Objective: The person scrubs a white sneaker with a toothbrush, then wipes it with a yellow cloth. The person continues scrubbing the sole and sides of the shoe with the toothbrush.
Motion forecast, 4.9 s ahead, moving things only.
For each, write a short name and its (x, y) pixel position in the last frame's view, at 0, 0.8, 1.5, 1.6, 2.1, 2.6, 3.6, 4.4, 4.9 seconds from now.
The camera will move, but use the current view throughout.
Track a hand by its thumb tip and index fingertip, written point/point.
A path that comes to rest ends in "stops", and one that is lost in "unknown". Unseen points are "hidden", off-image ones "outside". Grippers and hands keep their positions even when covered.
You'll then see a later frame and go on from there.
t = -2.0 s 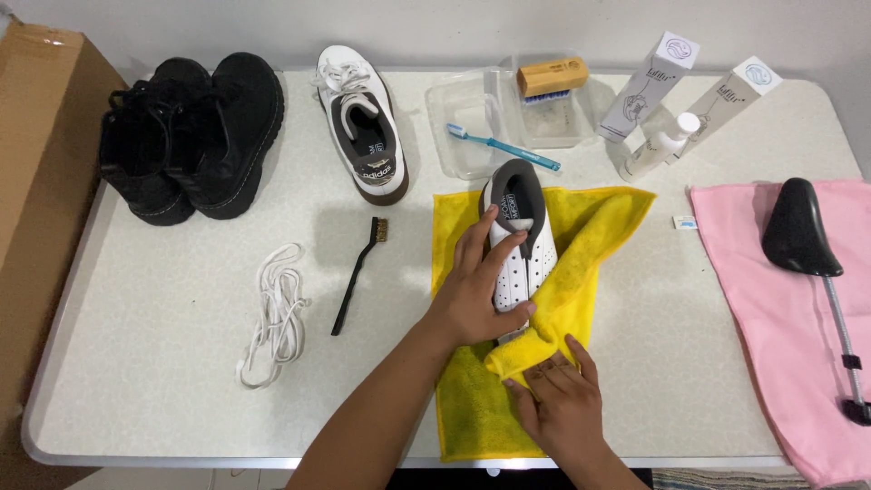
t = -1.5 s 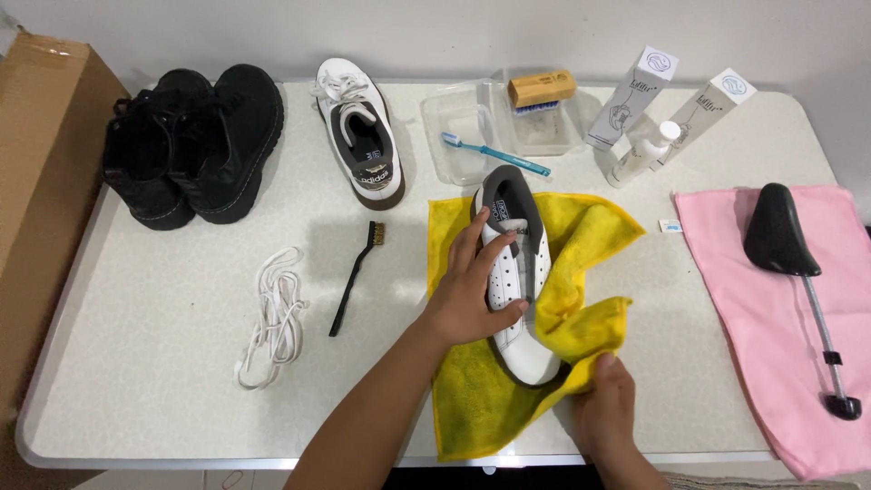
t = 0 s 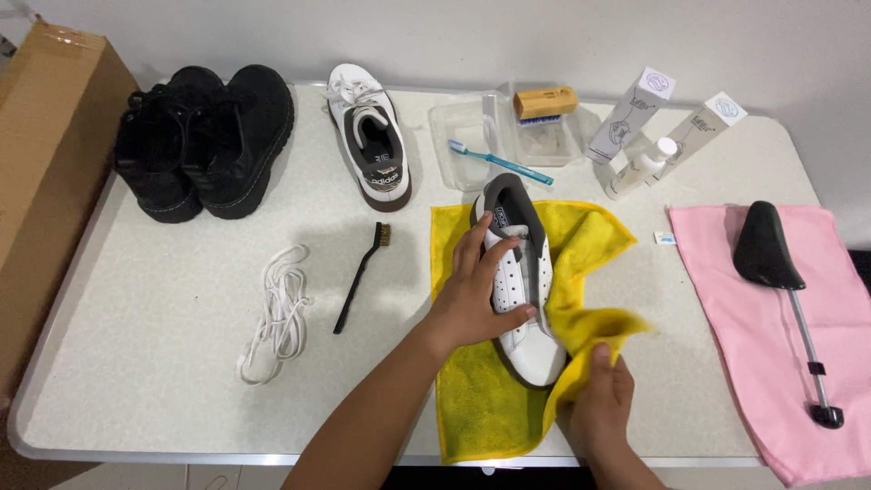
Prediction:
white sneaker without laces: (520, 278) (518, 278) (515, 273) (515, 274) (519, 272) (519, 280) (502, 283) (574, 359) (617, 354)
left hand: (531, 312)/(517, 242) (528, 310)/(518, 241) (527, 310)/(517, 243) (527, 309)/(516, 243) (525, 309)/(515, 242) (524, 311)/(514, 246) (480, 284)/(461, 240) (529, 325)/(533, 286) (531, 364)/(546, 324)
right hand: (593, 353)/(574, 341) (558, 398)/(575, 328) (520, 395)/(532, 347) (561, 399)/(540, 361) (538, 387)/(543, 333) (582, 388)/(575, 350) (676, 382)/(675, 366) (669, 400)/(643, 348) (649, 370)/(615, 327)

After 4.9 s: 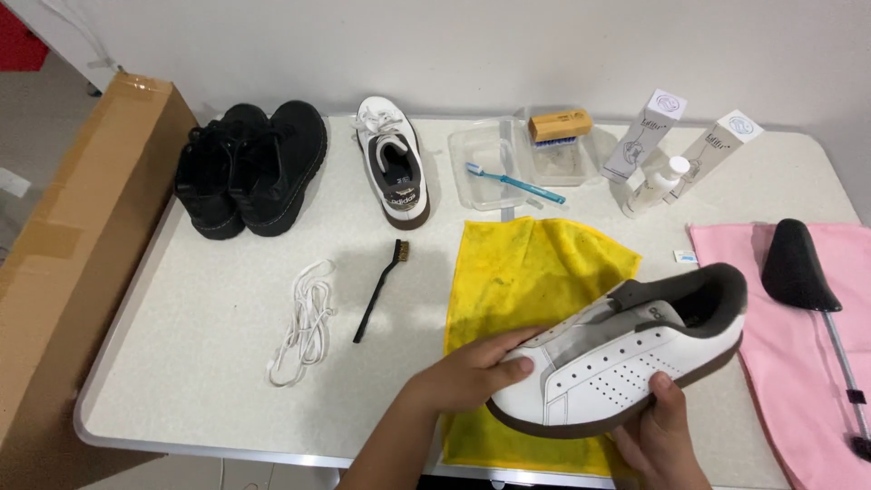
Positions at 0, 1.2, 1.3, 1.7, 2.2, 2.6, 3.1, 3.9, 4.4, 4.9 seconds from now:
white sneaker without laces: (622, 357) (615, 353) (616, 353) (601, 348) (543, 347) (522, 341) (515, 335) (533, 347) (525, 327) (522, 312)
left hand: (530, 359)/(549, 324) (553, 420)/(539, 368) (551, 417)/(534, 373) (502, 385)/(508, 351) (467, 282)/(443, 232) (489, 259)/(502, 226) (472, 242)/(490, 223) (484, 241)/(507, 249) (485, 248)/(508, 252) (487, 249)/(508, 250)
right hand: (657, 374)/(627, 334) (640, 369)/(622, 334) (640, 368)/(622, 332) (644, 368)/(615, 331) (593, 448)/(620, 381) (579, 435)/(585, 420) unknown

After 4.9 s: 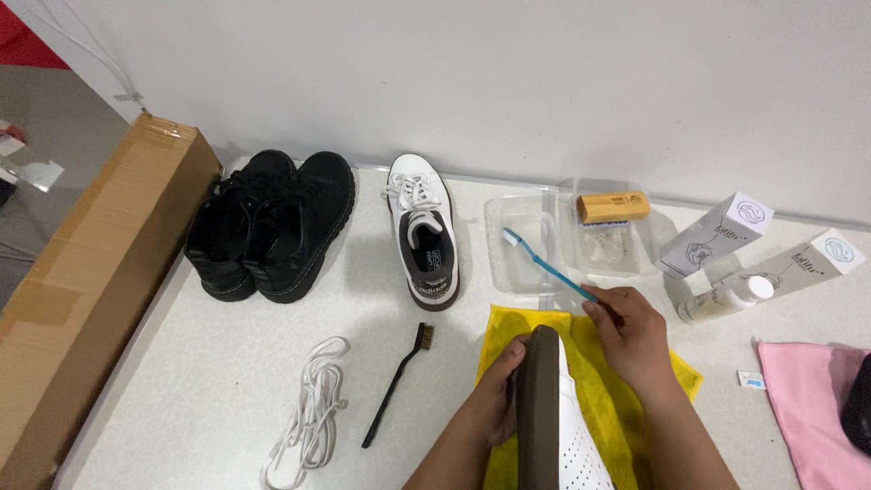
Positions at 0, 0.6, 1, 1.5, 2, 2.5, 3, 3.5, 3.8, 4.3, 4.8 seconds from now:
white sneaker without laces: (555, 422) (552, 421) (552, 424) (553, 426) (553, 425) (555, 424) (555, 424) (553, 426) (548, 428) (541, 433) (545, 435)
blue toothbrush: (555, 272) (564, 282) (562, 269) (593, 277) (567, 297) (577, 285) (583, 302) (625, 296) (685, 303) (579, 325) (584, 330)
left hand: (521, 343)/(542, 343) (524, 346)/(538, 346) (525, 347)/(541, 346) (522, 345)/(540, 348) (524, 345)/(542, 348) (526, 343)/(543, 346) (527, 345)/(546, 346) (528, 347)/(543, 344) (514, 333)/(545, 343) (499, 321)/(545, 359) (507, 323)/(541, 338)
right hand: (592, 305)/(587, 287) (601, 299)/(602, 295) (623, 295)/(605, 285) (669, 292)/(649, 286) (628, 293)/(622, 301) (615, 293)/(601, 288) (627, 297)/(612, 300) (670, 291)/(654, 294) (746, 287)/(741, 298) (636, 281)/(615, 299) (633, 285)/(617, 306)

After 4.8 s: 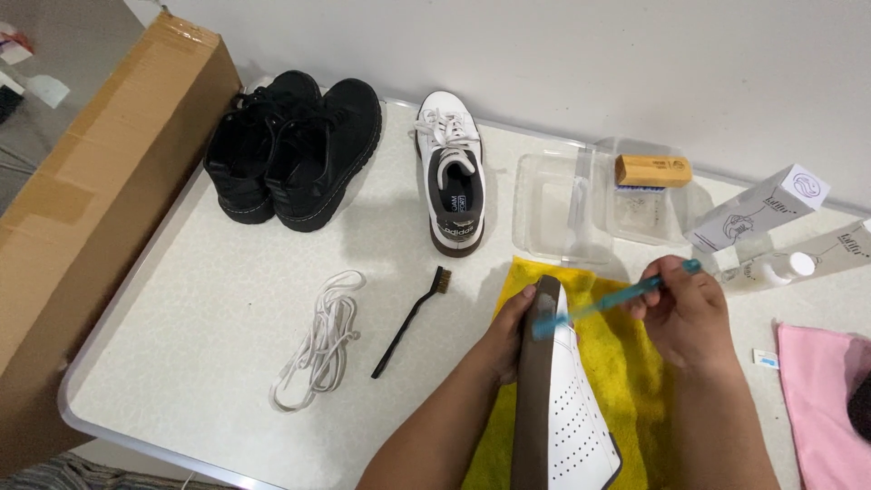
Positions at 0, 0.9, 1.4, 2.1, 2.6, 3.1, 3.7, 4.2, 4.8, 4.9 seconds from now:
blue toothbrush: (616, 297) (613, 290) (615, 296) (620, 284) (620, 296) (619, 309) (627, 312) (615, 330) (625, 298) (623, 292)
right hand: (672, 258)/(650, 278) (663, 255)/(646, 273) (663, 256)/(652, 274) (665, 258)/(653, 275) (667, 264)/(651, 286) (660, 267)/(645, 289) (675, 275)/(655, 297) (670, 274)/(653, 294) (677, 274)/(660, 287) (675, 280)/(656, 290)

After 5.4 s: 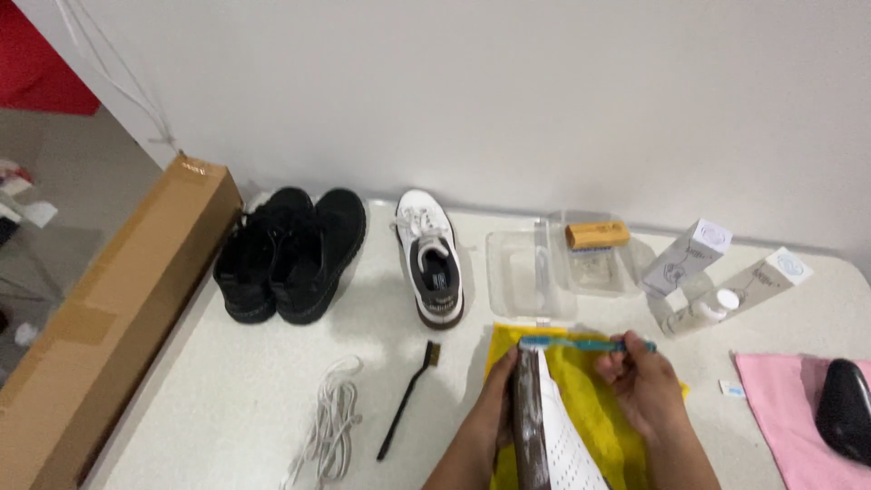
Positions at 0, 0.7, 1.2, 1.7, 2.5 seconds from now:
white sneaker without laces: (547, 429) (547, 406) (544, 409) (544, 411) (538, 420)
blue toothbrush: (588, 344) (593, 355) (594, 365) (588, 365) (582, 361)
right hand: (630, 338)/(620, 350) (635, 346)/(620, 355) (633, 349)/(622, 359) (623, 355)/(620, 365) (621, 358)/(610, 368)

